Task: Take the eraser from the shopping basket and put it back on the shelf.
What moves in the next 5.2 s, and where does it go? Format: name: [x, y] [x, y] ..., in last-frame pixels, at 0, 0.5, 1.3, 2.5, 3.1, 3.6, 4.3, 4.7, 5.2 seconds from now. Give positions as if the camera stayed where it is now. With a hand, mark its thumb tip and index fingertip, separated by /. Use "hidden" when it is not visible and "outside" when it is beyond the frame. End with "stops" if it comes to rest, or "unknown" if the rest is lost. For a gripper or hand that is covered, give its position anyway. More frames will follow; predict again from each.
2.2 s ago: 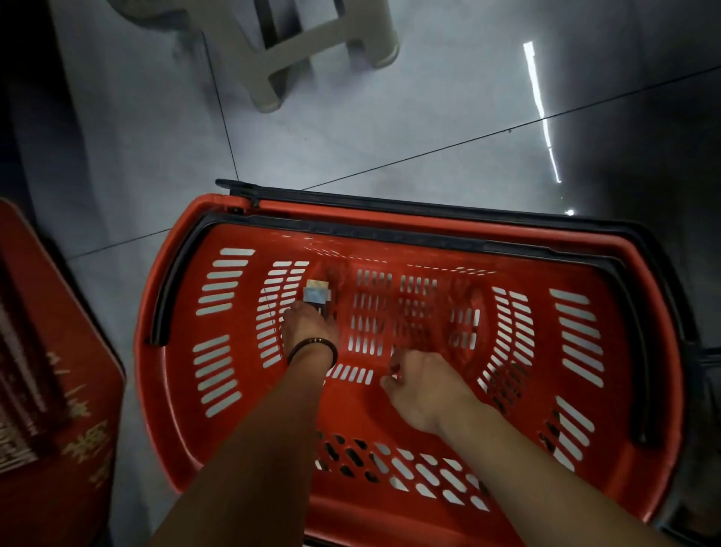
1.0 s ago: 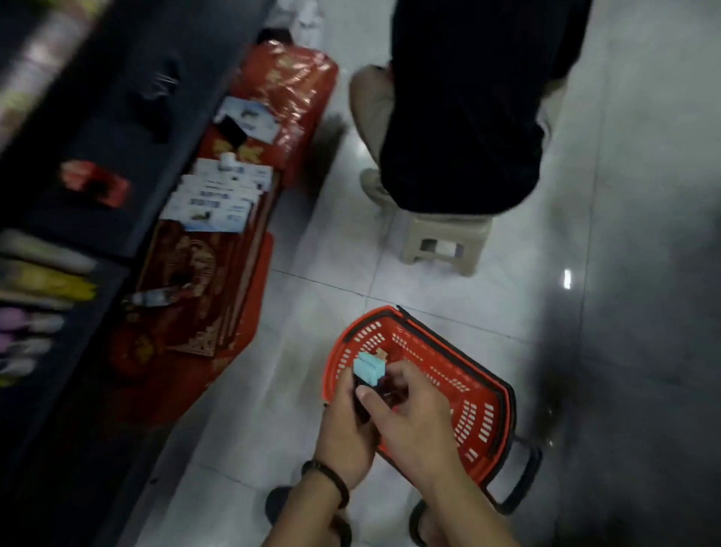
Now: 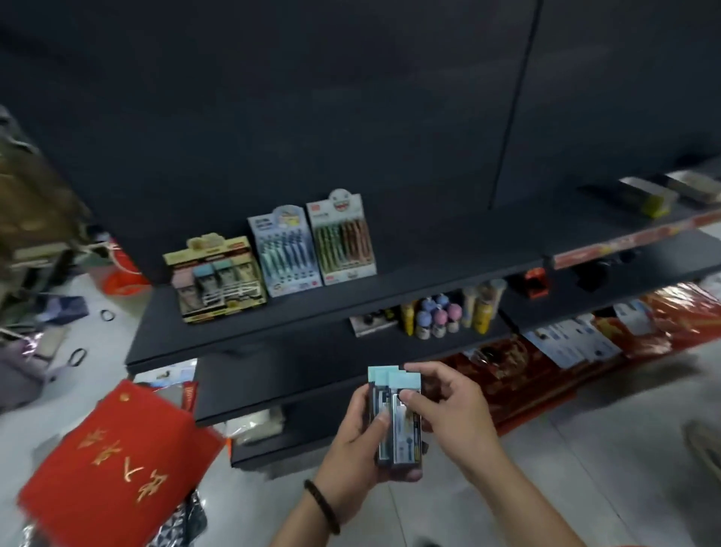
teal-capped eraser pack: [406, 417] [239, 271] [149, 235] [161, 235] [162, 235] [151, 224] stops
teal-capped eraser pack: [383, 413] [224, 287] [115, 270] [132, 252] [135, 252] [137, 247] [148, 216] [154, 230] [157, 233]
teal-capped eraser pack: [372, 401] [234, 320] [156, 307] [161, 292] [163, 292] [167, 286] [170, 291] [173, 291] [180, 288]
left hand: [391, 408]/[392, 386] [248, 327]/[235, 312] [168, 308]/[167, 302] [172, 291]/[169, 284] [174, 291]/[171, 284] [174, 286]/[175, 280] [169, 287]/[172, 289] [170, 287]/[173, 286] [175, 287]/[173, 280]
right hand: [404, 397]/[403, 372] [270, 285]/[267, 279] [211, 252]/[208, 251] [210, 256]/[206, 256] [209, 255]/[203, 259] [194, 256]/[195, 254] [208, 246]/[200, 234] [209, 257]/[203, 249] [207, 260]/[202, 256]

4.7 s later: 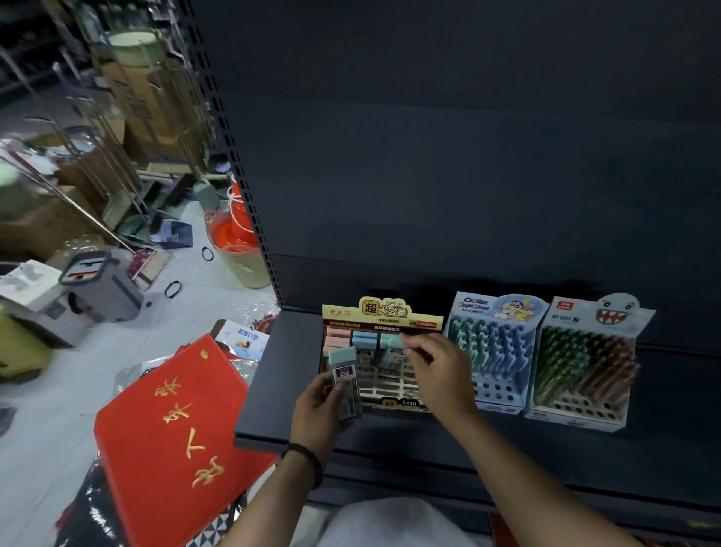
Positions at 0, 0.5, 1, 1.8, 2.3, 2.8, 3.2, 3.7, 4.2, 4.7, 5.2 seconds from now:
teal-capped eraser pack: [345, 381] [355, 380] [360, 381] [397, 362] [388, 366] [385, 368] [376, 359] stops
left hand: [345, 381]/[348, 376] [351, 382]/[351, 368] [354, 387]/[357, 368] [387, 435]/[379, 388] [388, 443]/[375, 386] [385, 439]/[379, 393] [450, 461]/[444, 462] outside outside outside outside
right hand: [409, 351]/[404, 337] [403, 351]/[396, 340] [399, 355]/[393, 339] [413, 356]/[405, 347] [394, 363]/[387, 355] [400, 366]/[396, 355] [481, 444]/[481, 450] outside unknown

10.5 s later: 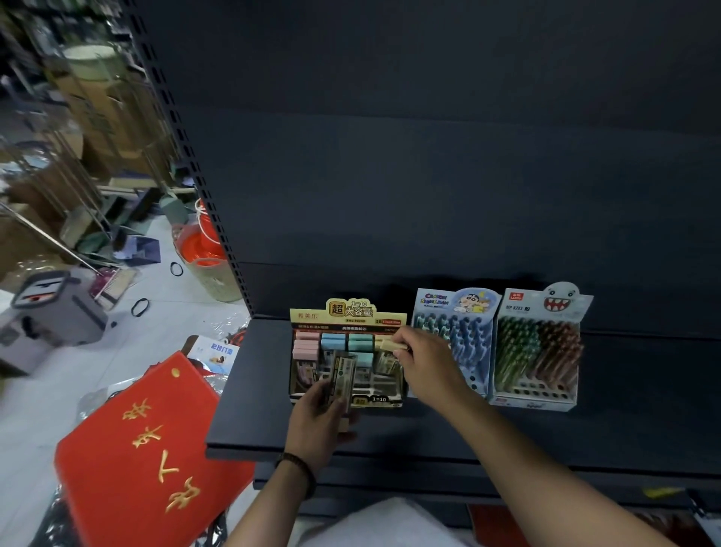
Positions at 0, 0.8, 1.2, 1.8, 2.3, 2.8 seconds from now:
yellow-capped eraser pack: [342, 383] [352, 377] [369, 354] [393, 356] [391, 365] [385, 360]
left hand: [342, 398]/[341, 382] [342, 389]/[341, 375] [370, 367]/[362, 345] [369, 405]/[371, 381] [367, 431]/[364, 387] [366, 420]/[363, 388]
right hand: [397, 350]/[393, 346] [395, 344]/[393, 336] [378, 360]/[373, 346] [406, 345]/[400, 341] [404, 357]/[399, 362] [394, 358]/[390, 344]

